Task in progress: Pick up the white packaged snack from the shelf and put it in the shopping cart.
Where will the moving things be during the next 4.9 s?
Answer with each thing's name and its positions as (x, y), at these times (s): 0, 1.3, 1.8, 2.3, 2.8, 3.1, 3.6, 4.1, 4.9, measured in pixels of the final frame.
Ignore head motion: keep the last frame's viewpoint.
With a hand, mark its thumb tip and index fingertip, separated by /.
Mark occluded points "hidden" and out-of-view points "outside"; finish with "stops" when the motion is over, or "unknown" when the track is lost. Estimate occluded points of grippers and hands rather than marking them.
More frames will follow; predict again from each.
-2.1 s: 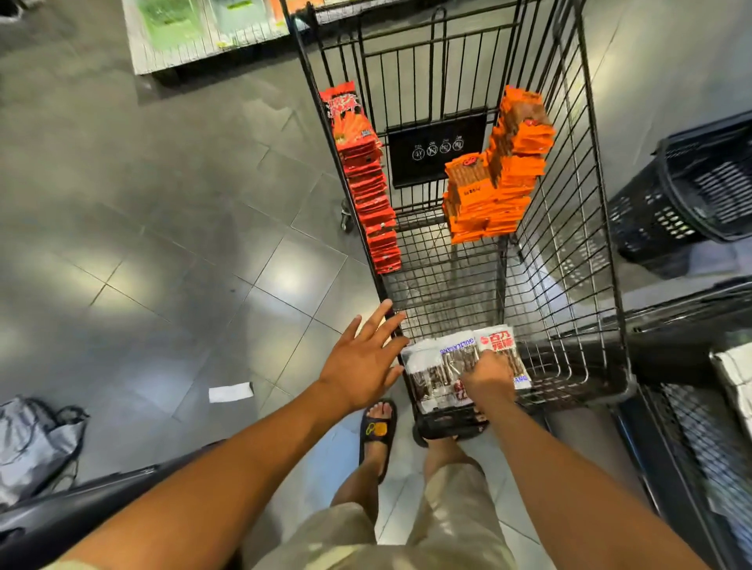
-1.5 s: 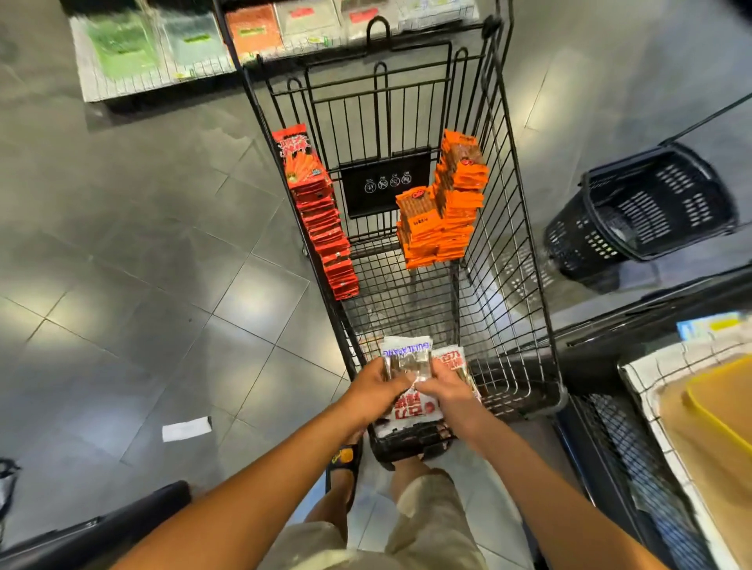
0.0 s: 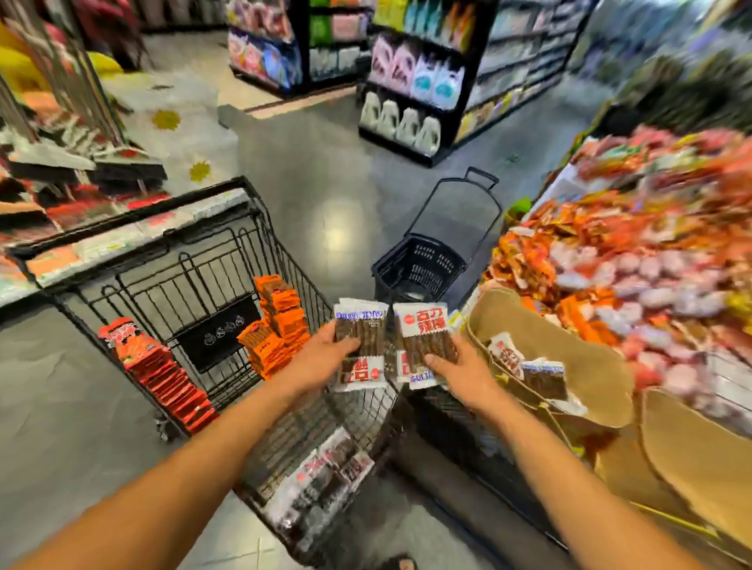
white spicy-stick snack packets: (361, 344) (516, 359) (523, 359) stops
white spicy-stick snack packets: (423, 343) (551, 377) (563, 383) stops
white spicy-stick snack packets: hidden hidden (302, 498) (302, 498) (291, 509) (280, 479) (264, 457) (266, 463) (303, 375)
white spicy-stick snack packets: hidden hidden hidden hidden (336, 452) (336, 452) (336, 452) (341, 454) (367, 366)
left hand: (366, 335)/(356, 324) (515, 354)/(498, 319) (401, 368)/(403, 340) (256, 490)/(250, 460) (245, 524)/(248, 487) (252, 478)/(242, 449) (267, 458)/(263, 448) (264, 462)/(262, 456) (311, 369)/(309, 359)
right hand: (427, 357)/(430, 341) (565, 378)/(577, 369) (442, 359)/(436, 343) (316, 483)/(317, 475) (297, 517)/(307, 505) (289, 477)/(295, 473) (307, 445)/(306, 450) (347, 458)/(355, 443) (372, 371)/(373, 369)

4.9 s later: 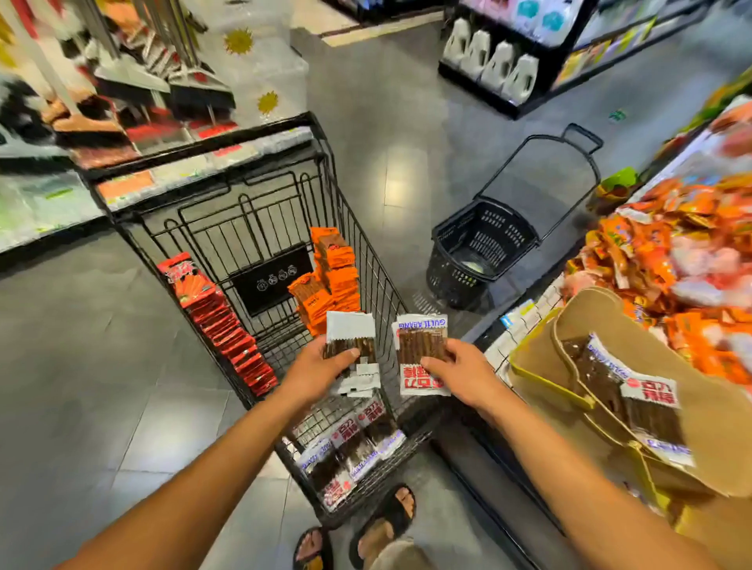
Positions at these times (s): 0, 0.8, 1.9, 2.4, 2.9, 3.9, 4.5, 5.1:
white spicy-stick snack packets: (353, 353) (622, 352) hidden (610, 376) stops
white spicy-stick snack packets: (423, 354) (665, 412) (663, 419) stops
white spicy-stick snack packets: (353, 447) (353, 447) (353, 447) (353, 447) (349, 437) (307, 413) (260, 426) (273, 410)
white spicy-stick snack packets: hidden hidden hidden hidden hidden hidden (346, 438) (345, 421)
left hand: (362, 349)/(361, 337) (633, 360)/(629, 340) (547, 364)/(556, 327) (329, 408)/(327, 376) (293, 467)/(293, 442) (311, 411)/(306, 404) (260, 424)/(257, 412) (277, 407)/(276, 391)
right hand: (428, 360)/(429, 358) (673, 422)/(709, 381) (591, 378)/(588, 357) (389, 414)/(388, 403) (358, 449)/(369, 434) (316, 416)/(307, 416) (323, 478)/(338, 457) (348, 429)/(350, 422)

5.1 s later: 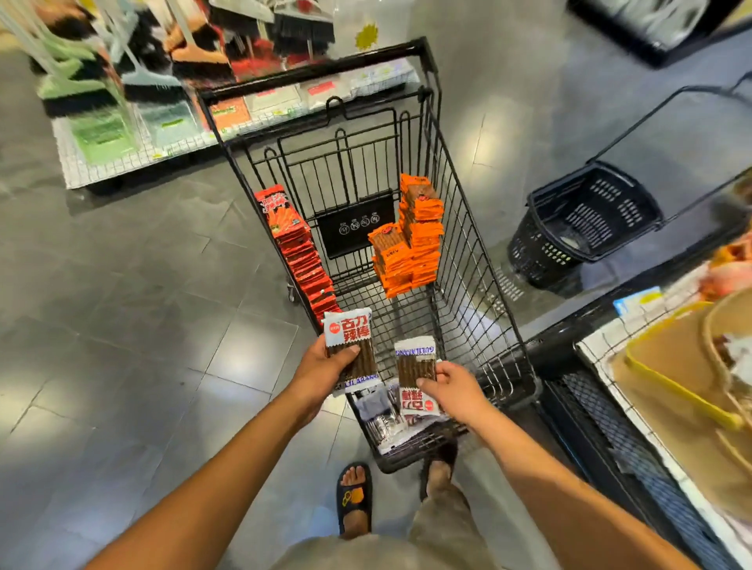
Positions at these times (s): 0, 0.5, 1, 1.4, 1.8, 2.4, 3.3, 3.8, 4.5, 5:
white spicy-stick snack packets: (351, 350) (488, 370) outside outside outside outside hidden hidden hidden hidden
white spicy-stick snack packets: (417, 376) (601, 425) outside outside outside outside hidden hidden hidden hidden
white spicy-stick snack packets: (439, 382) (439, 382) (439, 382) (439, 382) (439, 382) (439, 382) (439, 382) (442, 384) (418, 361) (352, 360)
left hand: (355, 348)/(356, 333) (499, 378)/(511, 353) outside outside outside outside (380, 375)/(384, 348) (377, 386)/(380, 367) (397, 343)/(389, 331) (352, 349)/(350, 339)
right hand: (420, 384)/(422, 378) (610, 448)/(610, 426) outside outside outside outside (445, 389)/(443, 383) (449, 388)/(455, 379) (424, 361)/(420, 357) (418, 397)/(425, 383)

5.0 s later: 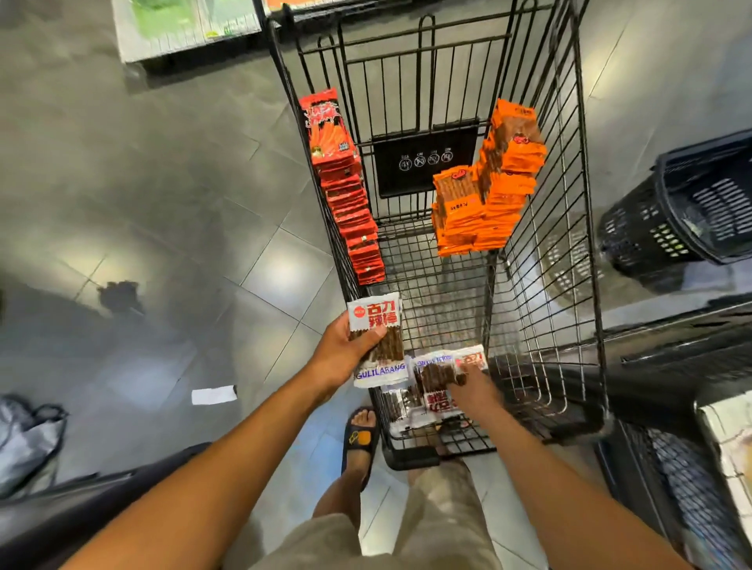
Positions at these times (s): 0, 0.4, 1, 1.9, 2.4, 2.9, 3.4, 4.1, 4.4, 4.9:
white spicy-stick snack packets: (378, 340) (377, 341) (377, 363) outside outside outside outside hidden hidden hidden
white spicy-stick snack packets: (437, 382) (433, 382) (472, 400) outside outside outside stops
left hand: (380, 330)/(380, 316) (380, 330)/(377, 316) (374, 366)/(386, 345) outside outside outside (633, 433)/(675, 397) (382, 385)/(388, 341) (374, 391)/(384, 349) (379, 386)/(387, 354)
right hand: (446, 388)/(457, 371) (437, 395)/(443, 393) (480, 414)/(479, 406) outside outside outside outside (435, 404)/(432, 400) (404, 411)/(414, 395) (405, 394)/(410, 391)

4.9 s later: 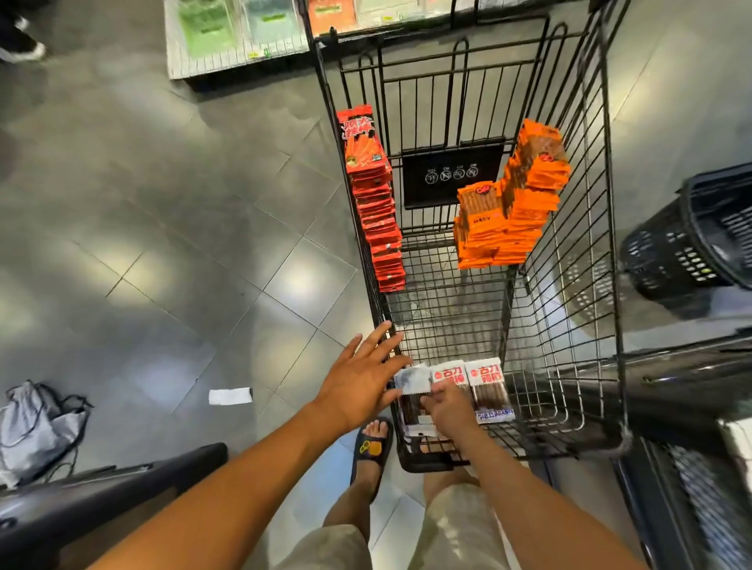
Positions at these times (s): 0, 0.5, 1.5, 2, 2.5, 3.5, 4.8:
white spicy-stick snack packets: (415, 400) (432, 374) (417, 370) (461, 406) outside outside outside
white spicy-stick snack packets: (489, 390) (491, 390) (494, 388) (558, 439) outside outside outside
left hand: (401, 387)/(410, 356) (433, 367)/(434, 351) (414, 365)/(412, 349) (467, 395)/(473, 373) outside outside (556, 460)/(574, 413)
right hand: (425, 399)/(430, 396) (455, 372)/(452, 367) (506, 393)/(513, 394) (567, 461)/(574, 456) outside outside (648, 533)/(673, 494)

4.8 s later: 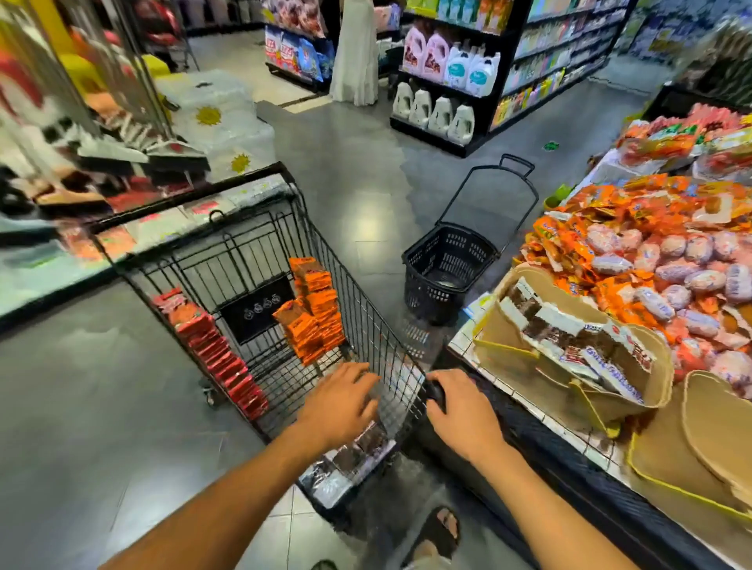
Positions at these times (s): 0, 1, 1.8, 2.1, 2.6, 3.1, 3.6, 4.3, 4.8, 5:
white spicy-stick snack packets: hidden (332, 440) (324, 409) (293, 404) (285, 413) (287, 415) (289, 413) (293, 406) (395, 365) (476, 329)
white spicy-stick snack packets: hidden (359, 427) hidden hidden (362, 437) (361, 443) (355, 438) (376, 403) (464, 395) (539, 373)
left hand: (373, 402)/(372, 377) (294, 451)/(292, 436) (297, 417)/(279, 401) (299, 410)/(290, 405) (285, 423)/(276, 417) (286, 427)/(278, 420) (287, 423)/(278, 420) (291, 410)/(290, 400) (387, 359)/(402, 347) (465, 317)/(481, 312)
right hand: (423, 403)/(423, 379) (348, 456)/(350, 448) (335, 421)/(333, 420) (320, 414)/(314, 417) (364, 441)/(368, 439) (370, 436)/(376, 429) (349, 435)/(375, 426) (377, 409)/(372, 397) (467, 400)/(468, 379) (543, 371)/(550, 351)

